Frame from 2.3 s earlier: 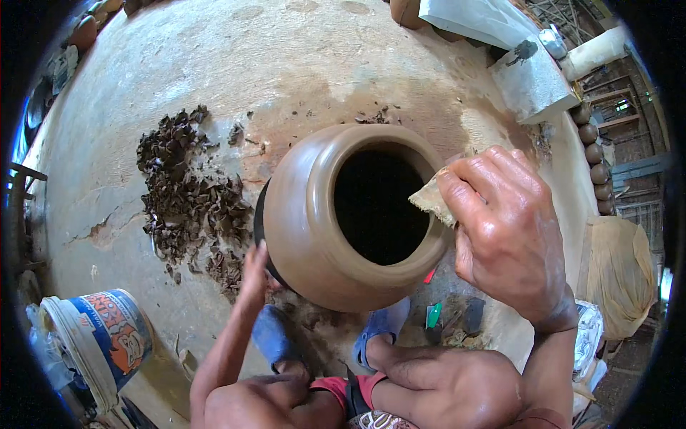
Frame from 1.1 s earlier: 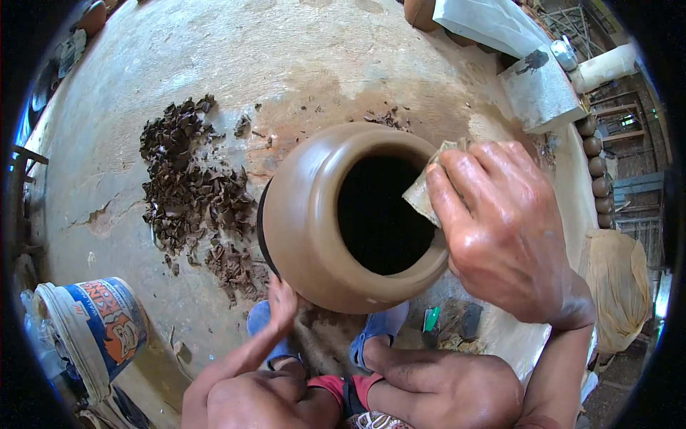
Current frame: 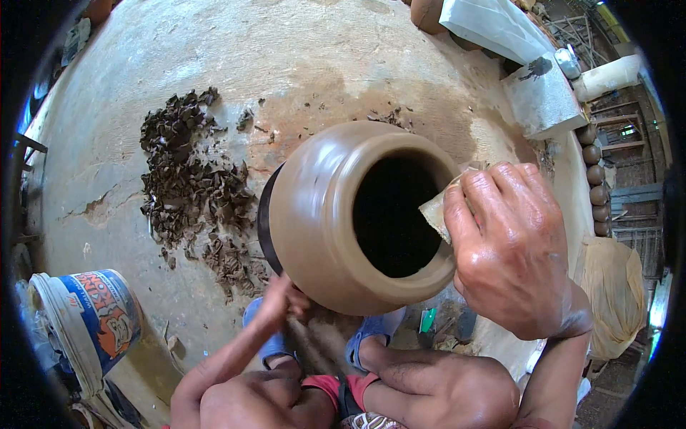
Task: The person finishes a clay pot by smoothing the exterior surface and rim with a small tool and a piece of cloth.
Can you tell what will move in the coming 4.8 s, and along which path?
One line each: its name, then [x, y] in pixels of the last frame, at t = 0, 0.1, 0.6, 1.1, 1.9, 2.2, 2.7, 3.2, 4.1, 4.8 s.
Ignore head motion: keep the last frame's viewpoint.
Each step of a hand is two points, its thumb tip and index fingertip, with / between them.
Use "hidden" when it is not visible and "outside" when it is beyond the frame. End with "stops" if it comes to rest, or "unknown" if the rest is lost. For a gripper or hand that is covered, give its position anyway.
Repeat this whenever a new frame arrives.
brown clay pot: [362, 218] [374, 220] [367, 215] [373, 218] [363, 223] [369, 218] [373, 213] [376, 203] [360, 217] [360, 214]
small folded beige cloth: [438, 210] [448, 213] [442, 210] [471, 193] [464, 236] [469, 230] [423, 215] [364, 259] [461, 233] [432, 158]
black round pottery wheel: [265, 222] [275, 220] [270, 219] [269, 216] [268, 216] [267, 217] [281, 229] [285, 234] hidden [258, 241]
left hand: [291, 267]/[298, 278] [269, 238]/[277, 245] [280, 254]/[291, 257] [263, 239]/[275, 244] [276, 257]/[289, 263] [312, 297]/[315, 293] [283, 255]/[273, 245] [267, 200]/[247, 189] [273, 187]/[270, 180] [294, 277]/[299, 275]
right hand: [479, 245]/[469, 196] [482, 247]/[472, 199] [465, 230]/[475, 211] [500, 215]/[484, 174] [500, 258]/[483, 224] [502, 254]/[487, 222] [441, 226]/[424, 190] [389, 268]/[368, 237] [485, 266]/[477, 247] [468, 192]/[435, 158]

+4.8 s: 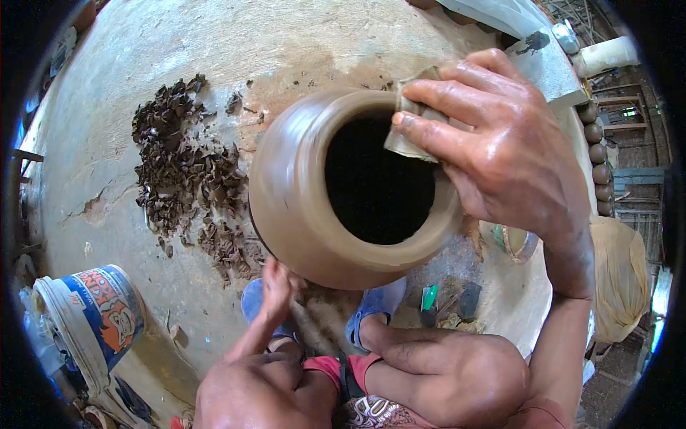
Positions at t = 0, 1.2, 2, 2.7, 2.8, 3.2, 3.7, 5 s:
brown clay pot: [355, 191] [361, 189] [341, 192] [325, 185] [331, 186] [331, 193] [339, 181] [333, 182]
small folded beige cloth: [414, 120] [471, 225] [462, 204] [442, 204] [447, 213] [467, 243] [476, 216] hidden
black round pottery wheel: [253, 223] [257, 192] hidden hidden hidden hidden hidden hidden
left hand: [291, 257]/[295, 255] [255, 195]/[248, 194] [278, 244]/[288, 246] [281, 250]/[288, 251] [274, 234]/[276, 230] [263, 211]/[264, 205] [253, 204]/[257, 198] [296, 263]/[304, 266]
right hand: [455, 155]/[416, 119] [499, 240]/[475, 207] [495, 221]/[472, 183] [488, 233]/[465, 186] [484, 241]/[463, 195] [474, 260]/[464, 241] [461, 234]/[470, 214] [407, 267]/[419, 217]

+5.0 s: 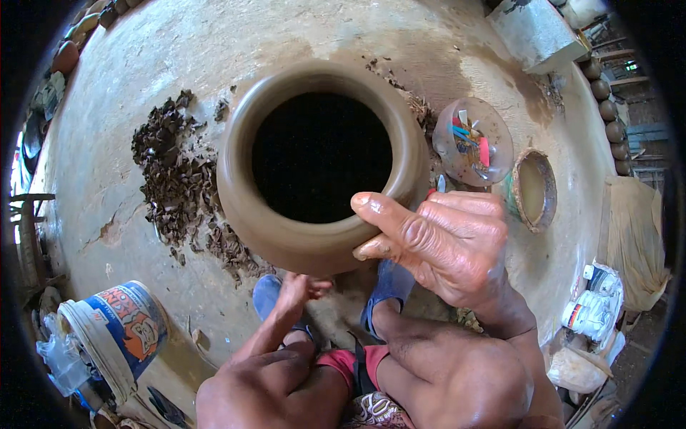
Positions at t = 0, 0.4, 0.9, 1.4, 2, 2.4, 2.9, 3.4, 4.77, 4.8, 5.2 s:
brown clay pot: [324, 168] [316, 172] [316, 166] [309, 165] [310, 169] [309, 166] [314, 165] [319, 167] [300, 162] [329, 161] [322, 159]
left hand: [298, 256]/[308, 258] [236, 214]/[238, 208] [309, 258]/[317, 256] [261, 228]/[263, 221] [273, 238]/[274, 231] [271, 236]/[274, 231] [276, 228]/[279, 226] [307, 251]/[313, 247] [284, 235]/[289, 230] [269, 224]/[277, 220] [285, 235]/[287, 234]
right hand: [378, 251]/[365, 191] [375, 262]/[365, 209] [371, 246]/[365, 203] [348, 264]/[336, 232] [370, 295]/[388, 177] [351, 306]/[376, 186] [335, 307]/[361, 196] [403, 243]/[437, 188] [407, 279]/[417, 154] [403, 286]/[416, 159] [377, 279]/[390, 200]

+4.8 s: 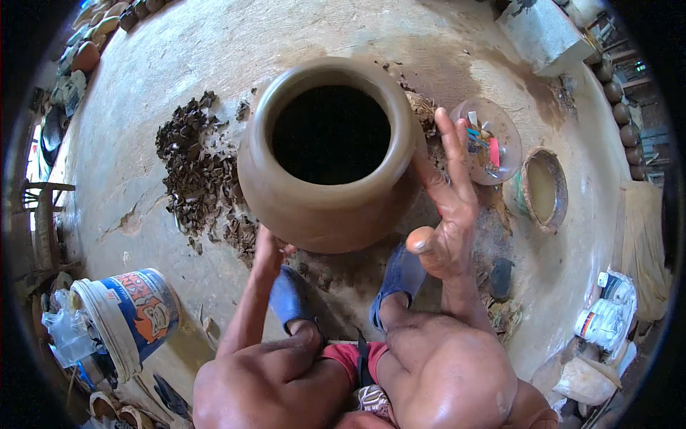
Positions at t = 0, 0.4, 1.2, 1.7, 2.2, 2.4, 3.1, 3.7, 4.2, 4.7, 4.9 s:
brown clay pot: [330, 156] [324, 154] [336, 192] [326, 183] [315, 169] [312, 170] [306, 160] [297, 145] [301, 148] [319, 178] [343, 194]
black round pottery wheel: hidden [327, 252] [291, 118] [260, 106] [264, 100] [282, 90] [272, 93] stops
left hand: [275, 219]/[284, 217] [291, 230]/[294, 231] [282, 129]/[282, 141] [293, 240]/[320, 256] [256, 214]/[285, 228] [265, 213]/[295, 227] [219, 199]/[247, 208] [215, 166]/[223, 182] [207, 138]/[213, 161] [189, 184]/[212, 200] [238, 180]/[271, 192]
right hand: [388, 257]/[401, 143] [366, 253]/[377, 179] [445, 105]/[364, 101] [392, 282]/[362, 191] [240, 289]/[299, 204] [188, 259]/[267, 206] [434, 92]/[431, 104] [325, 72]/[344, 72] [327, 72]/[343, 74] [391, 57]/[383, 90] [396, 92]/[380, 132]

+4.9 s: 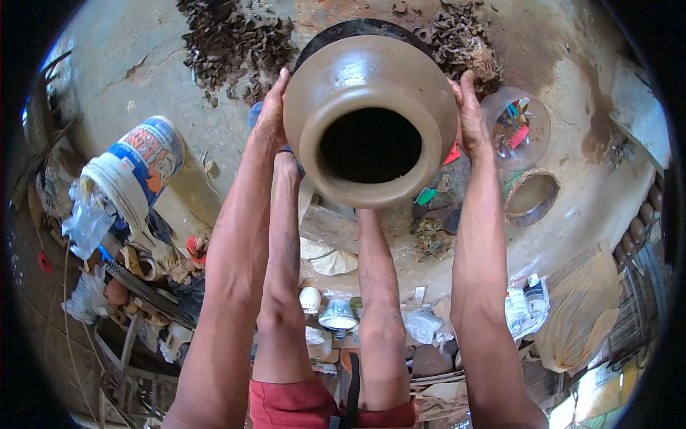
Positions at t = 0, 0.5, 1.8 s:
brown clay pot: [370, 120] [358, 133] [375, 144]
left hand: [276, 67]/[305, 79] [291, 60]/[317, 74] [296, 79]/[320, 88]
right hand: [468, 72]/[433, 76] [438, 69]/[404, 77] [438, 81]/[422, 82]

